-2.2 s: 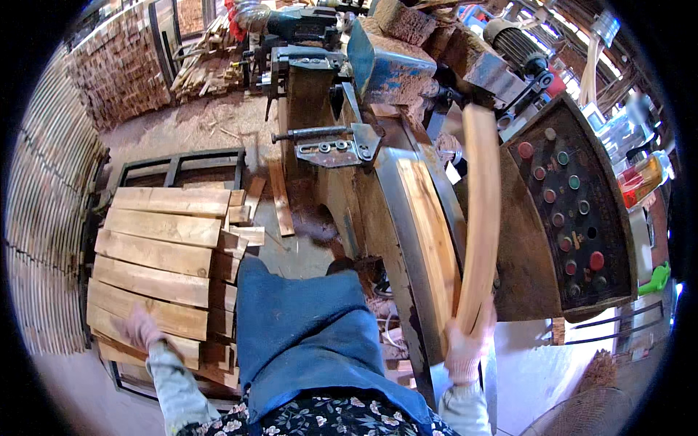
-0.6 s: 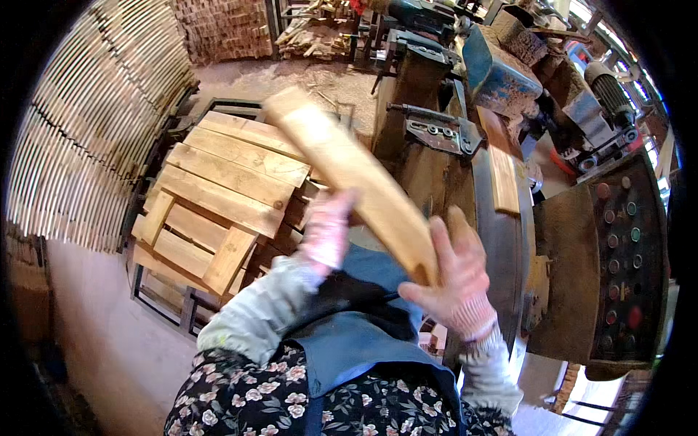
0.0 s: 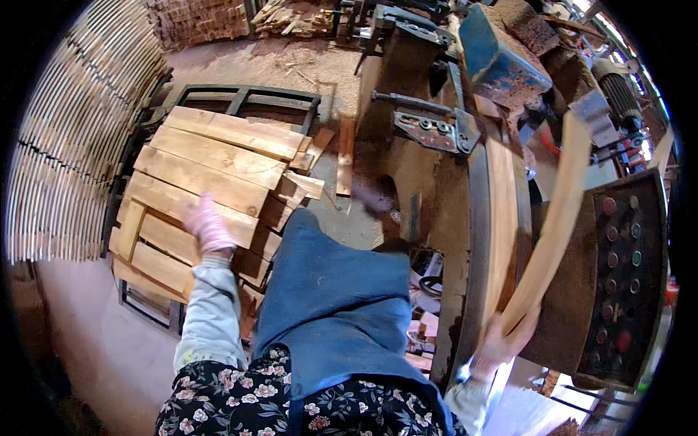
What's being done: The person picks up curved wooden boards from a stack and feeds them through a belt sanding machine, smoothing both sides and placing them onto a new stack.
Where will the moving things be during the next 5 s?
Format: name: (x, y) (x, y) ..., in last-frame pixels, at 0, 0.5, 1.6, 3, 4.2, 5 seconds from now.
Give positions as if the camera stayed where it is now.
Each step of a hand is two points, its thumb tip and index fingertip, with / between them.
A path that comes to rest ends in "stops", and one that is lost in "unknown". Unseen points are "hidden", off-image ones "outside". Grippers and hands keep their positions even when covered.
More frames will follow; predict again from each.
wooden board: (558, 223) (511, 179) (491, 149) (491, 149) hidden hidden
wooden board: (188, 209) (175, 192) (402, 174) (497, 252) hidden hidden
wooden board: (200, 180) (200, 180) (200, 180) (266, 163) (548, 269) (513, 287)
wooden board: hidden hidden hidden (221, 137) (223, 144) (215, 172)
left hand: (215, 194)/(204, 193) (186, 191)/(190, 187) (430, 221)/(431, 220) (204, 203)/(207, 154) (261, 142)/(253, 139) (204, 227)/(182, 209)
right hand: (502, 317)/(534, 306) (485, 290)/(520, 273) (436, 302)/(474, 257) (480, 342)/(498, 322) (498, 342)/(529, 330) (480, 360)/(501, 344)

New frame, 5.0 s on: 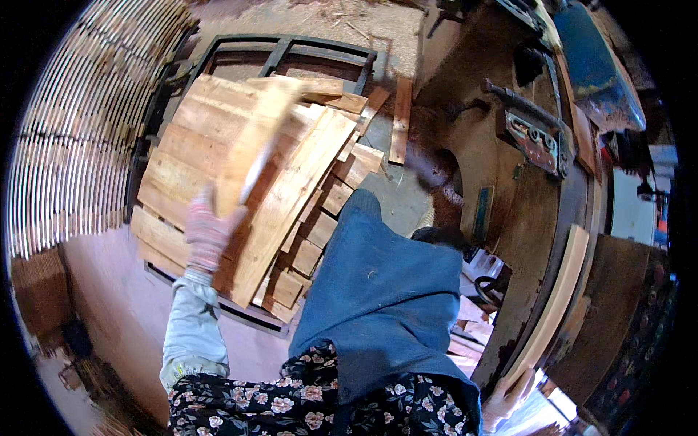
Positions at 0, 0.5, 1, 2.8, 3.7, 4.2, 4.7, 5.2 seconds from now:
wooden board: (554, 305) (573, 197) hidden hidden hidden hidden hidden hidden
wooden board: (256, 147) (300, 184) (581, 237) (584, 247) hidden hidden hidden hidden
wooden board: hidden (174, 290) (174, 290) (322, 244) (643, 201) (576, 297) (592, 218) (606, 179)
wooden board: hidden hidden (186, 272) (186, 272) (200, 222) (215, 188) (272, 204) (568, 299)
left hand: (243, 211)/(214, 188) (309, 228)/(272, 192) (519, 278)/(507, 210) (336, 214)/(348, 200) (189, 204)/(197, 205) (200, 181)/(206, 181) (247, 189)/(255, 171) (529, 305)/(527, 295)
right hand: (511, 375)/(532, 364) (574, 217)/(583, 202) (524, 351)/(561, 328) (523, 259)/(543, 222) (565, 245)/(603, 252) (503, 358)/(541, 348) (560, 246)/(573, 232) (492, 364)/(536, 347)

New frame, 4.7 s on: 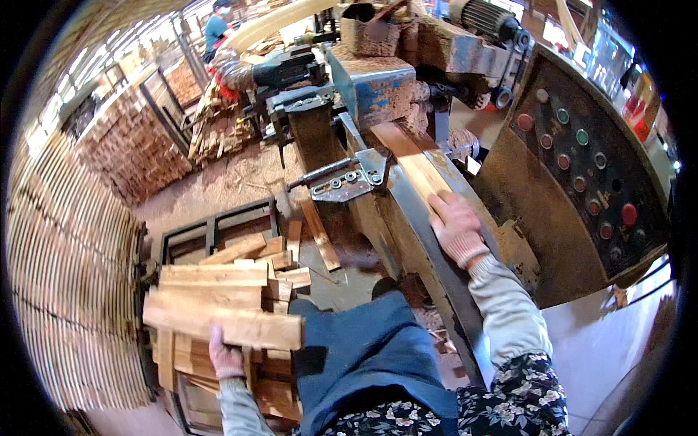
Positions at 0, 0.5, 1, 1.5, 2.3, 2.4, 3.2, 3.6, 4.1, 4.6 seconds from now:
wooden board: (423, 178) (390, 150) hidden hidden hidden hidden hidden hidden hidden hidden
wooden board: (224, 322) (411, 246) (437, 163) (436, 185) (409, 170) (385, 162) hidden hidden hidden hidden
wooden board: (209, 299) (209, 299) (209, 299) (198, 321) (190, 292) (194, 289) (496, 241) (452, 113) (489, 260) (432, 174)
wooden board: (206, 304) (206, 304) (206, 304) (206, 304) hidden hidden (205, 279) (195, 279) (179, 305) (205, 308)
left hand: (217, 327)/(220, 317) (421, 278)/(429, 273) (210, 335)/(211, 332) (200, 328)/(202, 329) (206, 292)/(210, 289) (217, 293)/(221, 290) (249, 281)/(244, 252) (208, 287)/(201, 268) (192, 335)/(170, 333) (206, 283)/(216, 276)
right hand: (433, 219)/(433, 200) (460, 342)/(484, 297) (466, 254)/(492, 217) (485, 281)/(494, 246) (422, 204)/(421, 183) (362, 251)/(357, 225) (496, 337)/(529, 305) (463, 199)/(481, 176) (500, 349)/(523, 324) (441, 201)/(443, 177)

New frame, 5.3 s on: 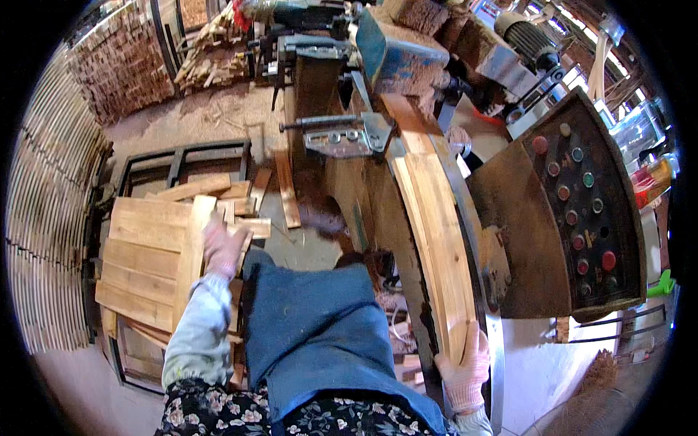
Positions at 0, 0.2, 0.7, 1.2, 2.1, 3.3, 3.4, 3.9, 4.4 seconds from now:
wooden board: (444, 251) (441, 229) (455, 189) (491, 134) (444, 192) hidden hidden hidden hidden
wooden board: (136, 305) (136, 305) (136, 305) (136, 305) (159, 315) (517, 184) (488, 154) (454, 155) (437, 177)
wooden board: (140, 282) (140, 282) (140, 282) (140, 282) (140, 282) (140, 282) (140, 282) (140, 282) (168, 298)
left hand: (246, 229)/(216, 209) (269, 243)/(265, 222) (393, 166)/(382, 129) (203, 283)/(179, 269) (147, 307)/(152, 310) (133, 290)/(111, 292) (128, 294)/(103, 289) (139, 316)/(120, 313) (159, 308)/(164, 308)
right hand: (443, 359)/(476, 324) (440, 339)/(473, 301) (448, 305)/(488, 269) (459, 241)/(492, 218) (461, 268)/(466, 248) (482, 278)/(519, 261) (473, 229)/(504, 211) (463, 256)/(486, 229) (460, 242)/(469, 223)

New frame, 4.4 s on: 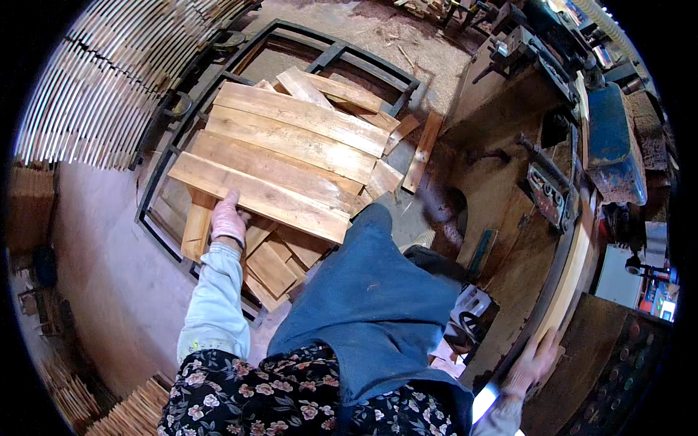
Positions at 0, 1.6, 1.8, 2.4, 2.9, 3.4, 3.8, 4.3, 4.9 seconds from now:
wooden board: (260, 198) (626, 279) (608, 226) (565, 285) (581, 267) hidden hidden hidden hidden
wooden board: (302, 118) (306, 124) (301, 139) (324, 131) (543, 235) (540, 342) (621, 237) (534, 335) (580, 286)
wooden board: hidden hidden hidden (218, 173) (218, 173) (218, 173) (232, 143) (327, 157) (468, 240)
left hand: (232, 190)/(236, 191) (317, 129)/(304, 111) (291, 152)/(303, 120) (285, 181)/(270, 138) (540, 252)/(557, 224) (274, 150)/(260, 145) (223, 189)/(201, 181) (291, 208)/(272, 171) (419, 207)/(426, 195)
right hand: (537, 339)/(552, 331) (556, 324)/(583, 331) (560, 298)/(586, 295) (524, 356)/(539, 344) (507, 351)/(541, 299) (468, 405)/(507, 404) (560, 290)/(592, 296) (468, 401)/(503, 397) (528, 285)/(554, 265)

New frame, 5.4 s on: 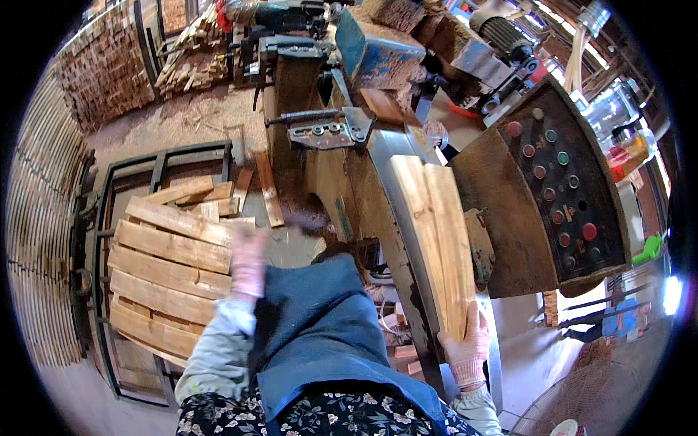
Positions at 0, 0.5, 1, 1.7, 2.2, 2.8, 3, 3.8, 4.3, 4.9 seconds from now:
wooden board: (450, 245) (440, 96) (419, 234) (374, 164) (374, 164) hidden hidden hidden hidden hidden
wooden board: (164, 298) (164, 332) (164, 312) (204, 237) (445, 221) (395, 108) (415, 211) (378, 126) hidden hidden
wooden board: (169, 272) (169, 272) (169, 272) (169, 272) (169, 272) (158, 262) (165, 253) (235, 161) (448, 219) (363, 89)
wooden board: (183, 221) (183, 221) (183, 221) (183, 221) (183, 221) (183, 221) (183, 221) (183, 221) (161, 220) (141, 236)
left hand: (273, 230)/(259, 220) (162, 332)/(163, 344) (150, 301)/(156, 314) (219, 217)/(225, 217) (223, 228)/(222, 226) (152, 270)/(153, 267) (159, 257)/(161, 262) (300, 219)/(299, 212) (206, 226)/(214, 206) (146, 267)/(126, 255)
right hand: (443, 337)/(473, 303) (429, 174)/(456, 154) (449, 320)/(457, 291) (341, 259)/(333, 196) (441, 322)/(476, 291) (404, 213)/(437, 181) (428, 314)/(454, 281) (337, 273)/(340, 208) (459, 310)/(480, 284) (410, 187)/(421, 158)

